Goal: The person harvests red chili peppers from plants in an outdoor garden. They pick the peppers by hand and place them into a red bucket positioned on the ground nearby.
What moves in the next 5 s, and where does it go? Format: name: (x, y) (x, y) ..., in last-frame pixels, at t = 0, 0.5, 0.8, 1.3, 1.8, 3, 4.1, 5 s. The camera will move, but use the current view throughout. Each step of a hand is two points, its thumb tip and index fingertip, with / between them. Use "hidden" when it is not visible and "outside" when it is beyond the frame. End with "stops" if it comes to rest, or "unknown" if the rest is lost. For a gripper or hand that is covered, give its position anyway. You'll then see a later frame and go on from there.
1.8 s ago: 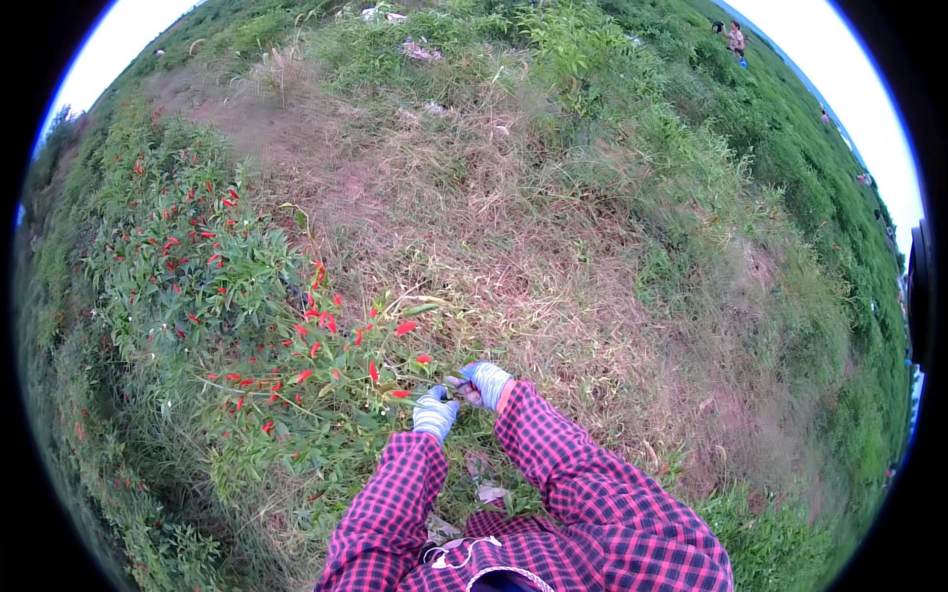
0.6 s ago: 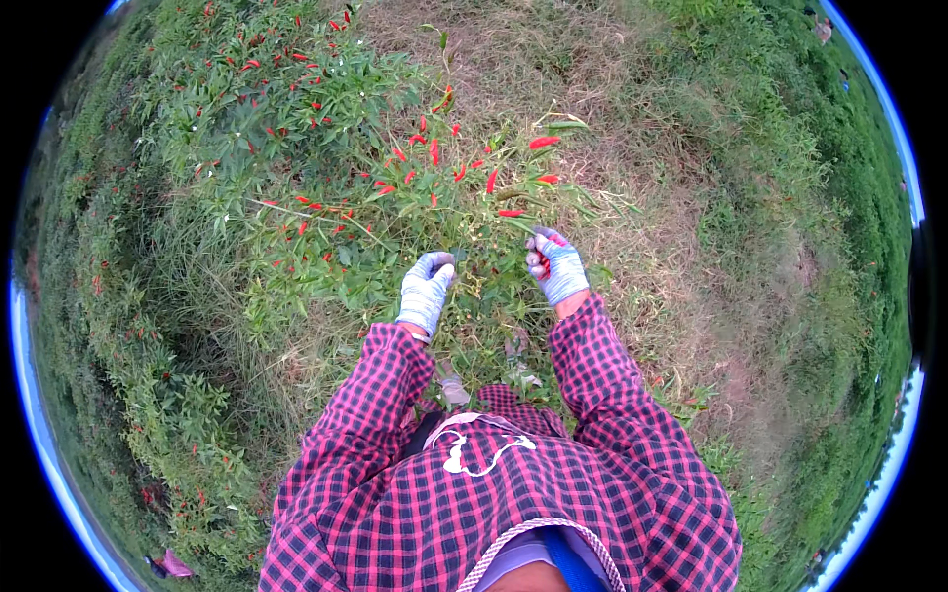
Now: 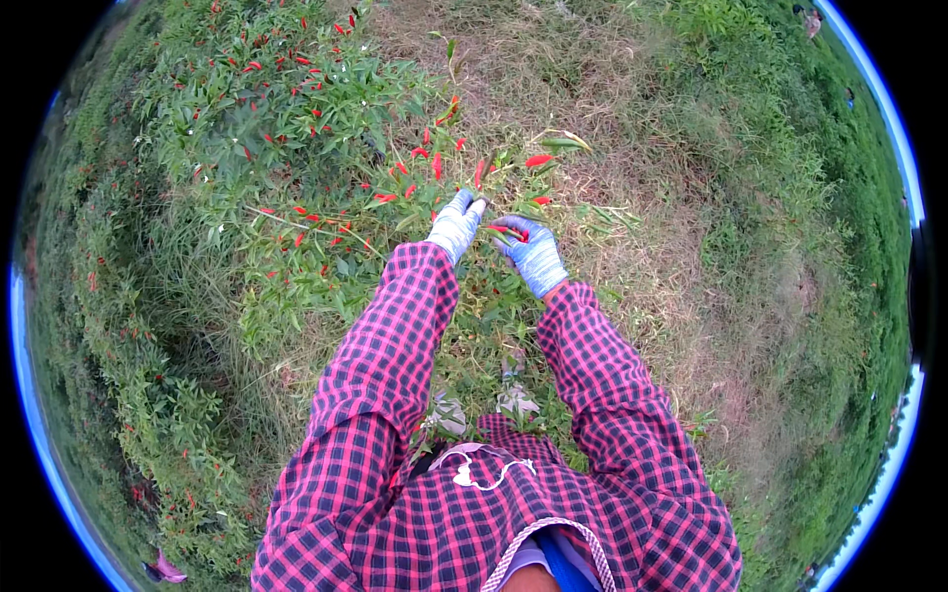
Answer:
handful of red chili peppers: (517, 234) (504, 238) (544, 270) (564, 260) (558, 249) (590, 274) (542, 256) (350, 444)
left hand: (484, 203)/(480, 200) (478, 219)/(481, 216) (474, 218)/(481, 219) (476, 222)/(482, 225) (490, 236)/(498, 239) (514, 247)/(517, 239) (517, 270)/(513, 256) (442, 414)/(437, 402)
right hand: (496, 241)/(494, 228) (489, 242)/(494, 233) (543, 244)/(532, 245) (566, 230)/(554, 222) (558, 234)/(543, 233) (593, 257)/(584, 260) (526, 268)/(534, 264) (354, 471)/(356, 459)

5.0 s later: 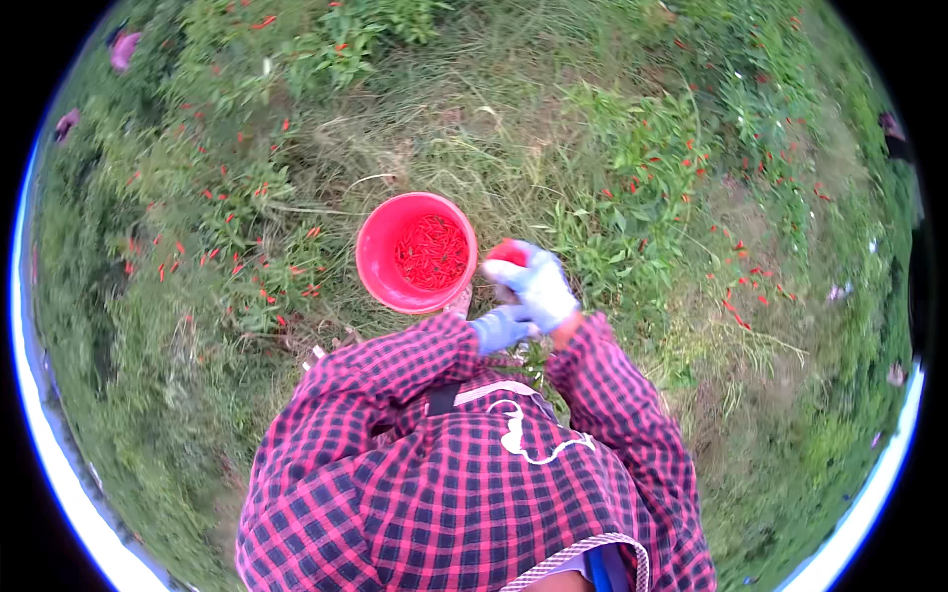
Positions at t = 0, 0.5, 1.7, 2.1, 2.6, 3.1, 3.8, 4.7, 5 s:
handful of red chili peppers: hidden hidden (685, 283) (687, 286) (715, 291) (671, 283) (681, 265) (713, 270) (712, 270)
left hand: (526, 324)/(532, 313) (439, 248)/(442, 246) (669, 255)/(669, 258) (653, 270)/(654, 272) (650, 281)/(652, 282) (634, 295)/(632, 293) (633, 314)/(632, 314) (634, 321)/(633, 324) (636, 323)/(637, 326)
right hand: (477, 269)/(479, 261) (556, 259)/(559, 257) (683, 275)/(686, 277) (687, 278)/(682, 281) (716, 285)/(710, 280) (665, 280)/(663, 286) (680, 266)/(687, 266) (711, 261)/(717, 268) (714, 263)/(716, 268)

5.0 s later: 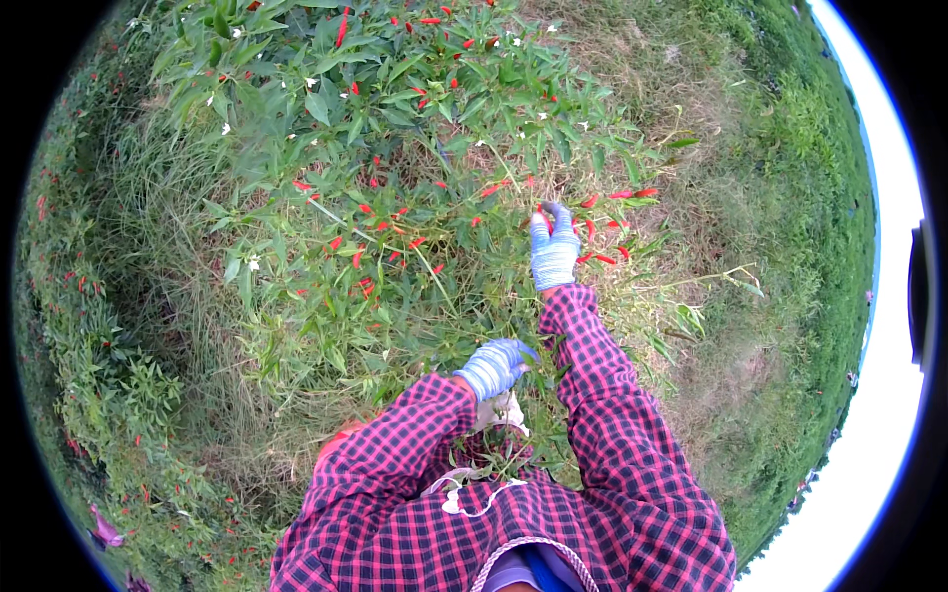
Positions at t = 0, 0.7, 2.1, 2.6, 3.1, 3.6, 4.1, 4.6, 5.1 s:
handful of red chili peppers: (545, 219) (541, 248) (528, 210) (520, 230) (529, 244) (604, 298) (598, 275) (567, 275) (564, 253)
left hand: (525, 367)/(532, 360) (519, 370)/(542, 351) (524, 389)/(544, 375) (501, 326)/(511, 302) (521, 268)/(526, 261) (511, 287)/(521, 275) (472, 275)/(475, 262) (512, 279)/(506, 265) (535, 274)/(533, 251)
right hand: (539, 213)/(549, 205) (551, 231)/(544, 243) (516, 223)/(521, 216) (509, 237)/(515, 234) (518, 250)/(517, 237) (598, 259)/(583, 258) (608, 250)/(597, 264) (573, 264)/(566, 269) (549, 249)/(552, 258)

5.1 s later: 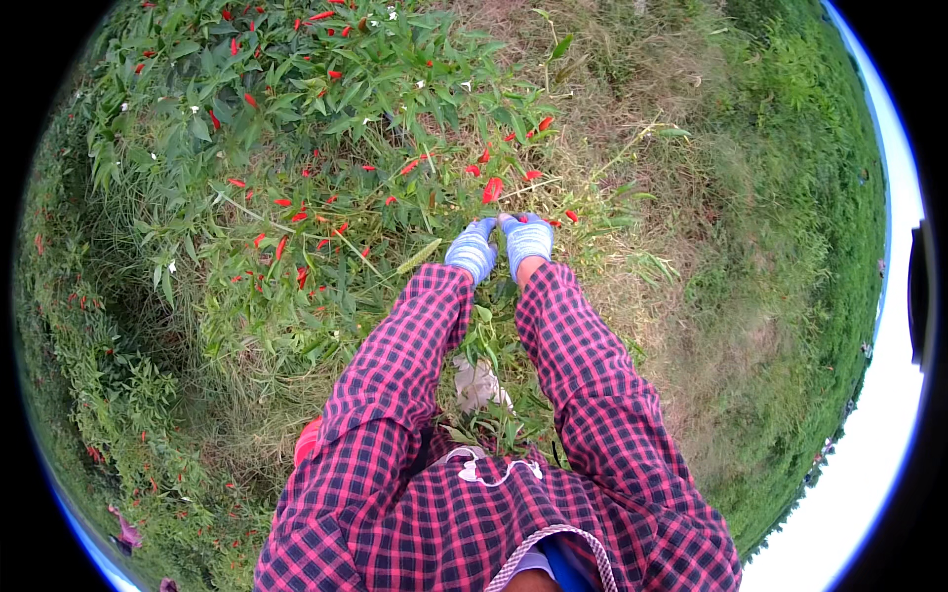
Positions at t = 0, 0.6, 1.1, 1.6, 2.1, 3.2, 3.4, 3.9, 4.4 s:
handful of red chili peppers: (520, 221) (511, 254) (517, 249) (553, 265) (546, 246) (555, 236) (563, 252) (402, 250) (323, 443)
left hand: (490, 245)/(487, 222) (481, 248)/(484, 236) (481, 243)/(479, 234) (518, 238)/(522, 211) (520, 250)/(522, 240) (504, 253)/(508, 244) (501, 247)/(503, 235) (407, 290)/(404, 281) (407, 388)/(405, 382)
right hand: (501, 218)/(509, 227) (502, 233)/(495, 239) (521, 228)/(513, 238) (554, 247)/(550, 246) (528, 243)/(530, 241) (546, 231)/(543, 230) (563, 219)/(556, 220) (393, 256)/(393, 251) (313, 441)/(309, 410)

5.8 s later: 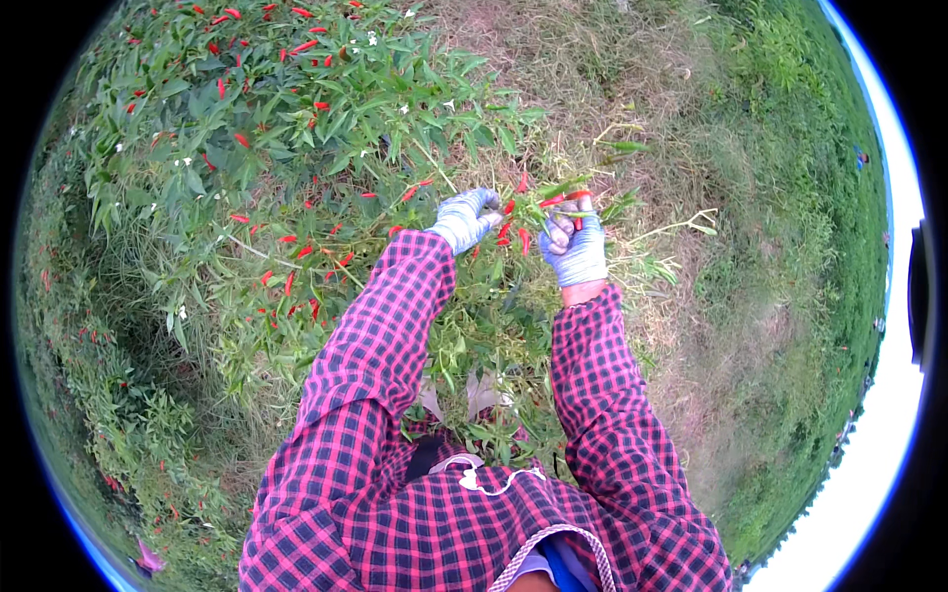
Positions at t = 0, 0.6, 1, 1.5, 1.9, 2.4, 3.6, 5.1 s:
handful of red chili peppers: (576, 221) (557, 240) (524, 219) (524, 239) (539, 227) (515, 226) (567, 239) (471, 221)
left hand: (498, 220)/(494, 207) (503, 216)/(503, 202) (509, 228)/(509, 216) (505, 221)/(505, 208) (515, 232)/(508, 210) (498, 205)/(488, 191) (535, 219)/(527, 211) (541, 267)/(535, 241)
right hand: (579, 200)/(568, 212) (572, 213)/(554, 216) (514, 213)/(524, 216) (522, 208)/(514, 200) (546, 184)/(537, 193) (500, 228)/(518, 223) (597, 212)/(587, 219) (453, 198)/(454, 203)

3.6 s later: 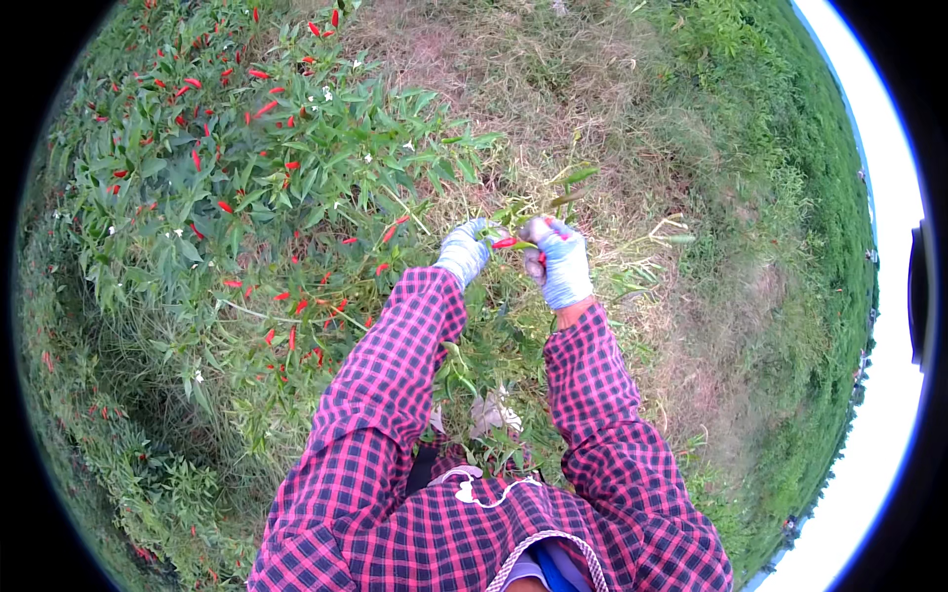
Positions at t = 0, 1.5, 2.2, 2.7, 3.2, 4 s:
handful of red chili peppers: (542, 256) (454, 252) (415, 242) (424, 246) (421, 224) (433, 269)
left hand: (514, 239)/(507, 232) (528, 284)/(519, 259) (387, 269)/(381, 255) (400, 264)/(397, 263) (416, 273)/(413, 272) (384, 262)/(387, 263)
right hand: (566, 226)/(558, 234) (435, 233)/(437, 237) (400, 249)/(402, 247) (404, 234)/(402, 231) (398, 230)/(410, 229) (430, 273)/(431, 261)

